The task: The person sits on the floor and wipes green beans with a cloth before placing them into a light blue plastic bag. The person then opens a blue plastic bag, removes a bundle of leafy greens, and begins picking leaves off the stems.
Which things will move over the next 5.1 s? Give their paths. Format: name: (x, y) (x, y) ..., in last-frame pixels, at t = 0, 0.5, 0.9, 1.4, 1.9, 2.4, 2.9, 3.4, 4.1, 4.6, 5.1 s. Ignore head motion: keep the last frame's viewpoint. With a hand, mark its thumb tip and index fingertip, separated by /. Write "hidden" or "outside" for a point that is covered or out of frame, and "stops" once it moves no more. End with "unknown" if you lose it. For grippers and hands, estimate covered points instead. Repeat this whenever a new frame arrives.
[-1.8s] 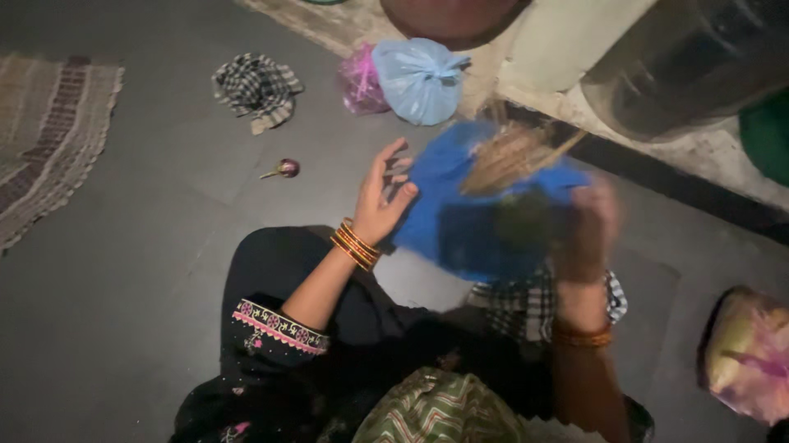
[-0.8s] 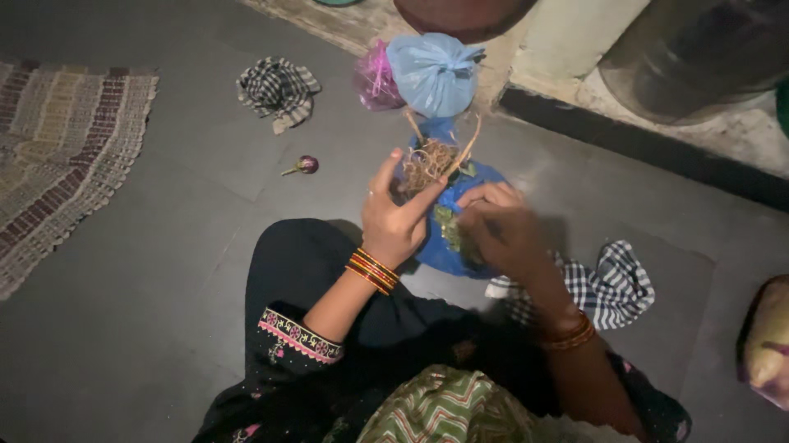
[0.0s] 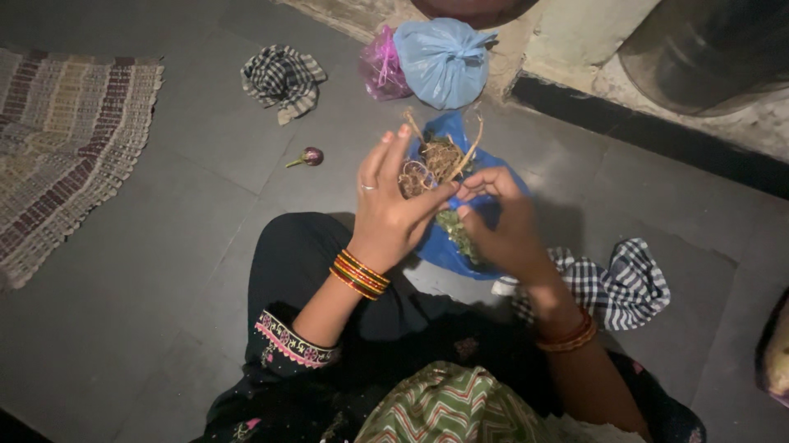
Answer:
dark blue plastic bag: (471, 207) (481, 201) (467, 206) (467, 206) (473, 209) (490, 208) (479, 213) (488, 208) (468, 216) (464, 213) (475, 232)
left hand: (442, 203)/(449, 185) (441, 207)/(447, 192) (438, 204)/(436, 197) (435, 207)/(430, 189) (438, 213)/(431, 197) (428, 211)/(429, 195) (429, 209)/(428, 186) (436, 203)/(434, 177) (436, 193)/(432, 178) (436, 193)/(434, 177) (428, 210)/(424, 188)
right hand: (461, 211)/(466, 185) (451, 218)/(459, 191) (458, 210)/(470, 190) (449, 215)/(455, 194) (442, 230)/(448, 193) (445, 216)/(449, 194) (451, 210)/(457, 189) (442, 213)/(452, 194) (445, 218)/(455, 182) (447, 229)/(447, 176) (506, 199)/(508, 176)

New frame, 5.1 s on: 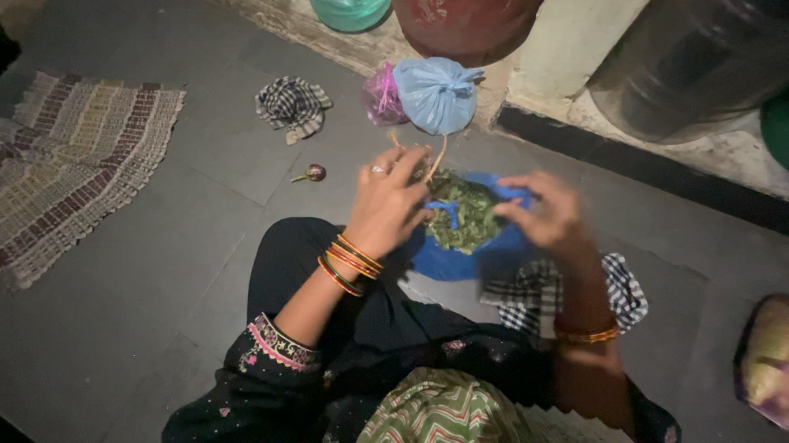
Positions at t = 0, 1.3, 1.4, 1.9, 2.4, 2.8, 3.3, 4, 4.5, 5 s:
dark blue plastic bag: (469, 240) (450, 230) (452, 230) (460, 237) (453, 238) (465, 224) (464, 243) (465, 255) (440, 235) (351, 209)
large bundle of leafy greens: (466, 207) (466, 207) (466, 207) (444, 211) (450, 204) (443, 209) (451, 210) (466, 196) (484, 194) (507, 138)
small bundle of leafy greens: hidden hidden hidden hidden hidden hidden hidden hidden (473, 196) (483, 100)
bundle of leafy greens with roots: (429, 172) (403, 201) (403, 202) (414, 208) (404, 200) (406, 191) (400, 206) (374, 202) (366, 213) (344, 232)
left hand: (427, 217)/(424, 196) (377, 211)/(387, 194) (381, 218)/(393, 202) (393, 231)/(404, 217) (355, 207)/(355, 185) (421, 242)/(421, 196) (386, 217)/(400, 191) (386, 203)/(356, 155) (377, 215)/(364, 170) (358, 207)/(332, 159)
right hand: (498, 211)/(501, 190) (435, 255)/(441, 185) (435, 262)/(437, 184) (464, 243)/(445, 191) (473, 234)/(464, 190) (452, 250)/(442, 207) (480, 232)/(471, 213) (511, 216)/(522, 189) (552, 214)/(576, 194) (662, 167)/(685, 131)

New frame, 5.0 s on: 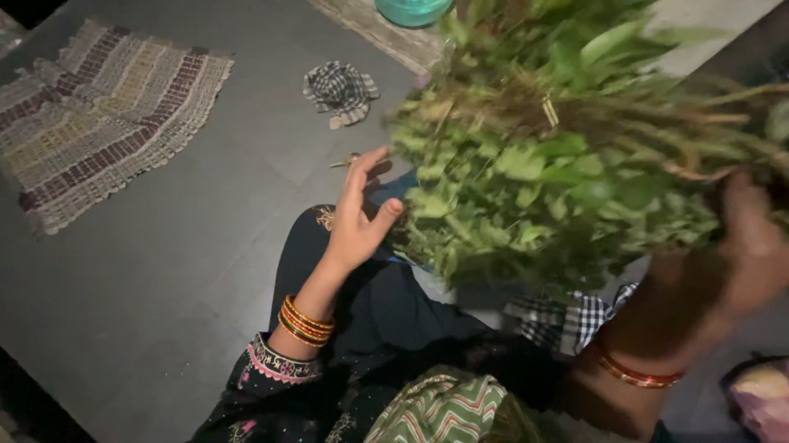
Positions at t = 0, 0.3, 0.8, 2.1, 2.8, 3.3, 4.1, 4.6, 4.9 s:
dark blue plastic bag: (394, 203) (473, 271) (505, 254) (474, 283) (478, 284) (478, 286) (490, 274) (475, 267) (475, 267)
large bundle of leafy greens: (567, 154) (595, 130) (634, 92) (621, 104) (539, 154) (539, 154) (539, 154) (532, 147) (535, 153)
small bundle of leafy greens: (542, 113) (621, 23) hidden hidden (579, 145) (561, 142) (497, 134) (414, 179) (414, 179)
bundle of leafy greens with roots: (383, 224) (368, 232) (426, 247) (393, 308) (384, 316) (389, 314) (410, 288) stops
left hand: (403, 201)/(383, 151) (398, 210)/(393, 170) (476, 305)/(458, 250) (422, 371)/(423, 350) (407, 356)/(415, 335) (402, 364)/(412, 347) (395, 278)/(398, 257) (345, 242)/(351, 235) (342, 229)/(348, 229)
right hand: (723, 204)/(750, 172) (748, 211)/(773, 174) (768, 198)/(786, 159) outside (617, 190)/(638, 179) (570, 179)/(582, 165) (524, 153)/(535, 132) (536, 139)/(537, 127) (555, 138)/(557, 136)

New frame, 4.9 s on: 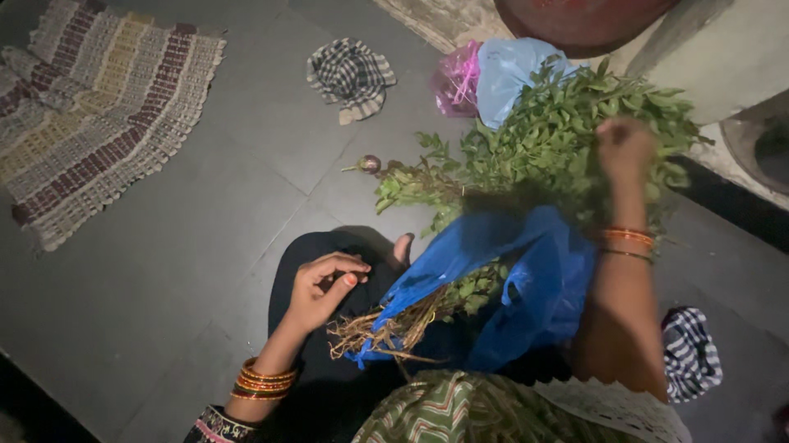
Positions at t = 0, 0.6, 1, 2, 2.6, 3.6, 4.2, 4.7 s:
dark blue plastic bag: (508, 281) (508, 281) (508, 281) (540, 288) (546, 295) (589, 282) (452, 163) (395, 170)
large bundle of leafy greens: (579, 141) (622, 189) stops
bundle of leafy greens with roots: (429, 310) (429, 310) (429, 310) (489, 309) (489, 306) (780, 325) (730, 257) (756, 222)
left hand: (356, 274)/(363, 271) (364, 292)/(368, 281) (371, 320)/(382, 299) (424, 335)/(421, 301) (427, 367)/(424, 337) (432, 226)/(438, 224) (267, 177)/(278, 167) (247, 202)/(256, 187)
right hand: (607, 125)/(609, 122) (544, 165)/(542, 146) (543, 338)/(537, 320) (478, 324)/(485, 314) (476, 309)/(478, 310) (758, 323)/(771, 319) outside outside

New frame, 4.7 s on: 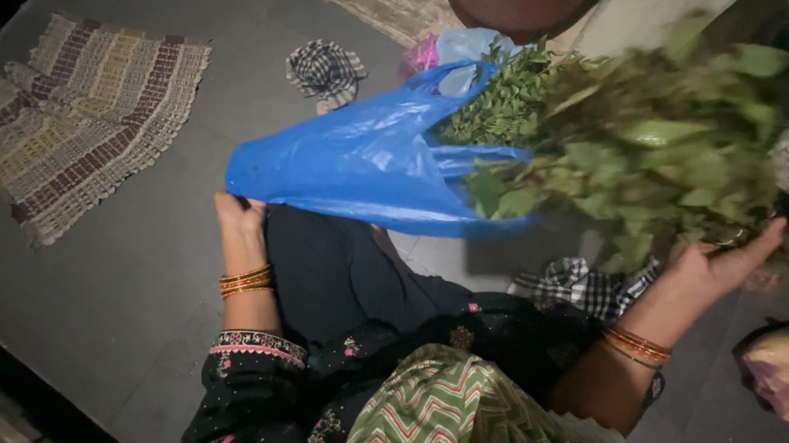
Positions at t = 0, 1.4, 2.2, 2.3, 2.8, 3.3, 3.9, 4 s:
dark blue plastic bag: (370, 160) (294, 138) (288, 141) (285, 119) (447, 134) (418, 190) (417, 200) (418, 202)
bundle of leafy greens with roots: (653, 154) (488, 157) (491, 137) stops
left hand: (232, 180)/(240, 165) (357, 147)/(322, 94) (311, 126)/(308, 116) (299, 115)/(293, 102) (411, 232)/(420, 205) (444, 228)/(451, 191) (376, 182)/(341, 129) (382, 185)/(351, 129)
right hand: (773, 225)/(764, 199) (536, 202)/(575, 179) (499, 225)/(493, 207) (499, 242)/(505, 210) (578, 189)/(524, 156) (451, 237)/(475, 191) (447, 237)/(465, 205) (419, 247)/(454, 203)

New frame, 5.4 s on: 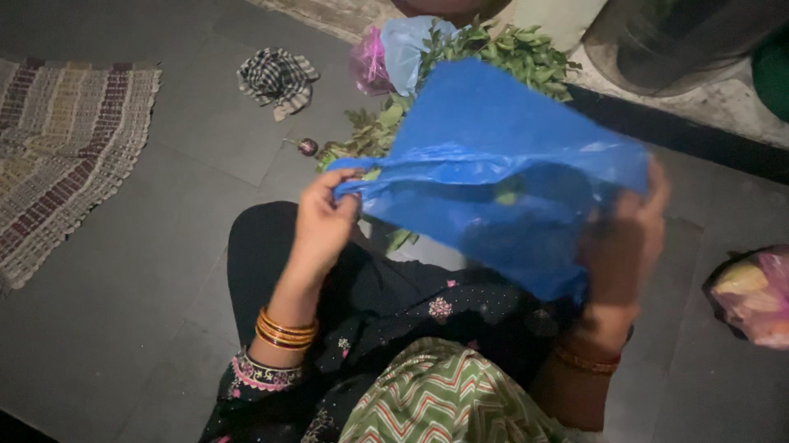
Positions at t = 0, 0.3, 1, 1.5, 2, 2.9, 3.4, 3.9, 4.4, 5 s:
dark blue plastic bag: (505, 178) (480, 181) (480, 198) (478, 214) (458, 233) (449, 250) (488, 272) (490, 251) (492, 218) (450, 213)
black and white checkered cloth: (577, 261) (577, 261) (577, 261) (577, 261) (577, 261) (577, 261) (577, 261) (577, 261) (577, 261) (660, 296)
left hand: (360, 196)/(367, 164) (358, 195)/(361, 173) (349, 175)/(361, 167) (344, 210)/(355, 188) (354, 198)/(361, 185) (322, 257)/(329, 236) (344, 296)/(376, 237) (373, 245)/(388, 179) (379, 197)/(364, 133) (385, 208)/(399, 162)
right hand: (608, 197)/(616, 182) (571, 212)/(594, 186) (593, 226)/(612, 205) (610, 245)/(616, 224) (600, 267)/(595, 233) (556, 236)/(562, 226) (626, 242)/(613, 245) (587, 318)/(607, 246) (645, 201)/(642, 182) (619, 236)/(618, 231)

